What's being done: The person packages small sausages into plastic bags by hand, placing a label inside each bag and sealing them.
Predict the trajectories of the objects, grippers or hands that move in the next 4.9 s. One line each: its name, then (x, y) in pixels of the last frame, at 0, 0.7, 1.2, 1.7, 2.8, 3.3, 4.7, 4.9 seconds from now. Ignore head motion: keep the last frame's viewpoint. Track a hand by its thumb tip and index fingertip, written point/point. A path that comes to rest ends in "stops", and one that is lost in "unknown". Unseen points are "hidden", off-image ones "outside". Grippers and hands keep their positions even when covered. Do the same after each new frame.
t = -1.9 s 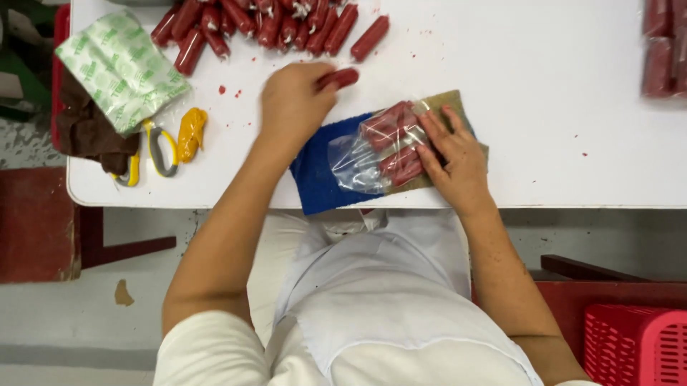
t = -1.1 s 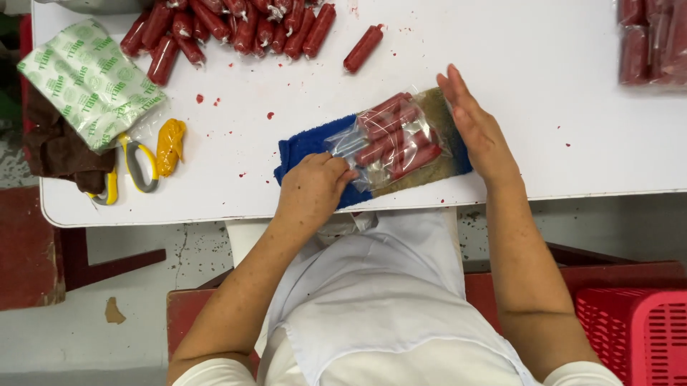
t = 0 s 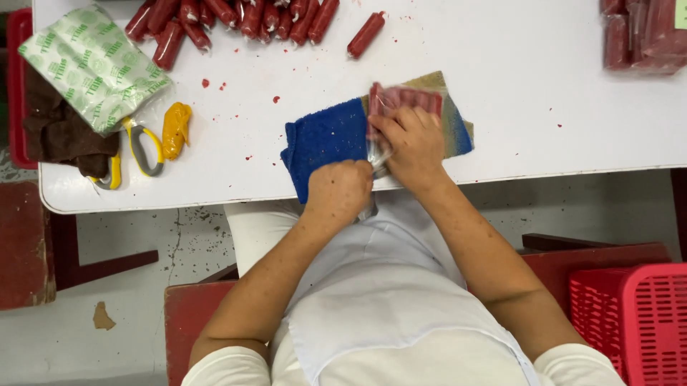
clear plastic bag of sausages: (403, 122) (403, 127) (403, 120) (394, 136) (387, 146) stops
light green paper label: hidden hidden hidden hidden hidden hidden (358, 160) (375, 156)
left hand: (373, 179)/(362, 183) (392, 144)/(394, 122) (384, 140)/(376, 119) (391, 123)/(350, 83) (270, 158)/(257, 139) (249, 152)/(244, 136) (344, 163)/(340, 161) (364, 155)/(361, 155)
right hand: (377, 138)/(372, 124) (416, 179)/(408, 171) (422, 143)/(403, 134) (396, 146)/(394, 108) unknown

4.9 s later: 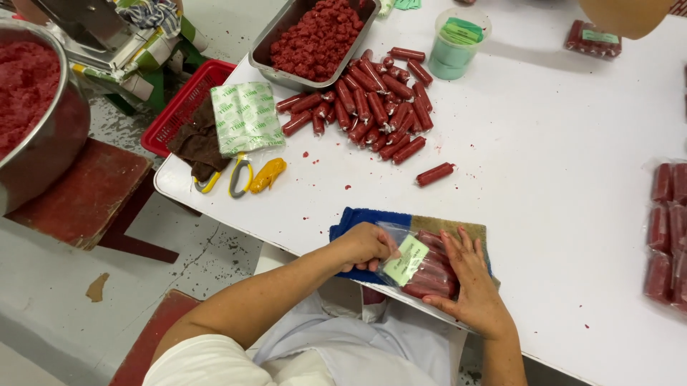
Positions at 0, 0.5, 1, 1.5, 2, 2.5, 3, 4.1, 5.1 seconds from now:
clear plastic bag of sausages: (416, 261) (422, 263) (433, 263) (433, 265) (424, 259) (431, 264) (444, 242) (457, 263) (436, 262)
light green paper label: (406, 261) (419, 265) (439, 267) (441, 263) (446, 261) (444, 270) (417, 261) hidden hidden
left hand: (397, 255)/(394, 254) (415, 262)/(406, 261) (430, 264)/(430, 265) (429, 261)/(431, 253) (386, 273)/(387, 263) (384, 275)/(382, 275) (406, 249)/(408, 229) (405, 260)/(415, 245) (68, 182)/(61, 190)
right hand: (421, 297)/(442, 232) (421, 297)/(442, 231) (428, 294)/(441, 235) (425, 300)/(452, 227) (442, 240)/(441, 220) (415, 229)/(414, 232) (480, 245)/(480, 246) (464, 275)/(469, 267) (460, 270)/(463, 266)

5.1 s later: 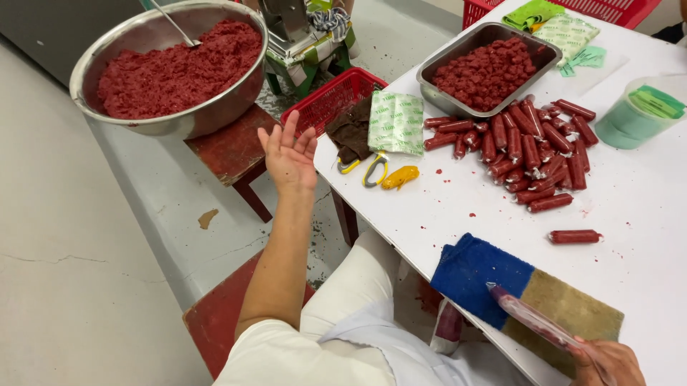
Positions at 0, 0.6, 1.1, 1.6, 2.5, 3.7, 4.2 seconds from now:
clear plastic bag of sausages: (539, 323) (544, 322) (554, 320) (557, 317) (560, 322) stops
left hand: (282, 127)/(263, 132) (285, 134)/(265, 137) (469, 270)/(480, 217) (512, 322)/(532, 271) (513, 326)/(534, 286) (513, 324)/(533, 287) (524, 312)/(535, 293)
right hand: (575, 341)/(578, 339) (577, 341)/(574, 341) (582, 326)/(586, 331) (578, 327)/(588, 328) stops

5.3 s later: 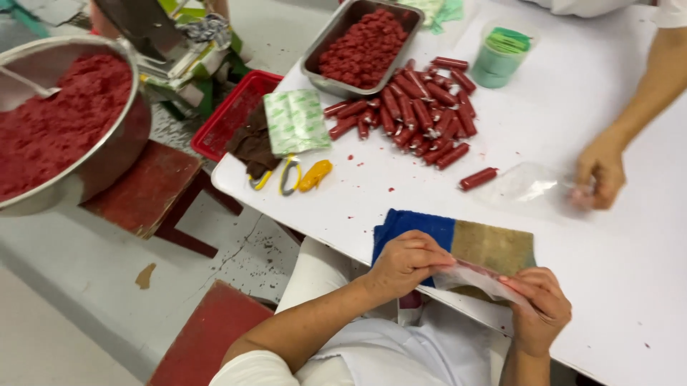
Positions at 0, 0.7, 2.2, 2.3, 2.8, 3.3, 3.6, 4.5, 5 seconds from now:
clear plastic bag of sausages: (483, 283) (485, 273) (478, 265) (478, 264) (473, 267) (481, 264) (483, 253) (482, 253) (476, 266)
left hand: (448, 266)/(453, 259) (445, 263)/(451, 256) (384, 250)/(386, 203) (432, 282)/(440, 224) (448, 260)/(455, 253) (448, 260)/(457, 247) (445, 251)/(443, 213) (463, 272)/(492, 276) (454, 279)/(469, 253)
right hand: (506, 284)/(506, 278) (503, 278)/(530, 263) (489, 268)/(496, 260) (487, 267)/(493, 262) (483, 273)/(492, 266) (492, 280)/(518, 258) (498, 268)/(540, 232) (481, 287)/(503, 264) (484, 278)/(511, 238)

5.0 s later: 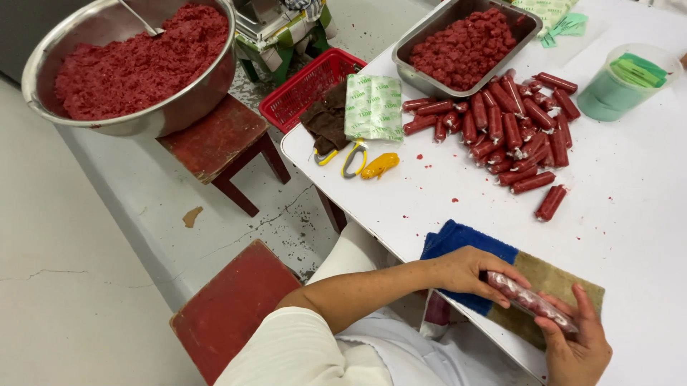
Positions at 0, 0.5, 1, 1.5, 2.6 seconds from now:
left hand: (502, 307)/(526, 286) (508, 305)/(528, 283) (505, 305)/(527, 282) (507, 305)/(525, 284) (263, 133)/(231, 144)
right hand: (535, 316)/(580, 284) (535, 314)/(567, 289) (536, 313)/(551, 298) stops

